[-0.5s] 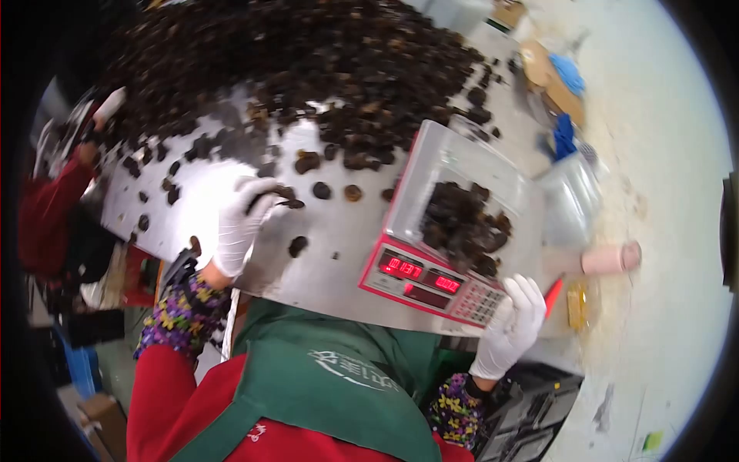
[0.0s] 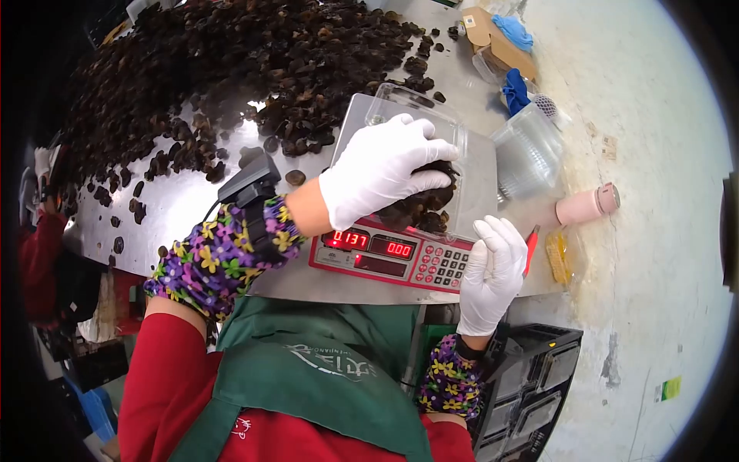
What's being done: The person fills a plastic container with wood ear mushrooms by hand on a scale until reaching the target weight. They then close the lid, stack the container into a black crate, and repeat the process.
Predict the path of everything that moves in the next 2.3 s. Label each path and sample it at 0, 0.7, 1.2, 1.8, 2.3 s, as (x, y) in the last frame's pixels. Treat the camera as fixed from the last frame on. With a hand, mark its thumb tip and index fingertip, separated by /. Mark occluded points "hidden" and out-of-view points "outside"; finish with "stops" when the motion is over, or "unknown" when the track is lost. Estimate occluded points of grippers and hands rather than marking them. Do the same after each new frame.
clear plastic clamshell container of mushrooms: (413, 182) (413, 165) (413, 164) (409, 164) (406, 167)
left hand: (436, 179)/(448, 153) (399, 218)/(420, 152) (387, 185)/(400, 119) (344, 170)/(349, 124) (265, 191)/(271, 176)
right hand: (477, 242)/(480, 225) (443, 198)/(461, 161) (465, 196)/(466, 182) (472, 189)/(475, 172) (496, 187)/(491, 173)

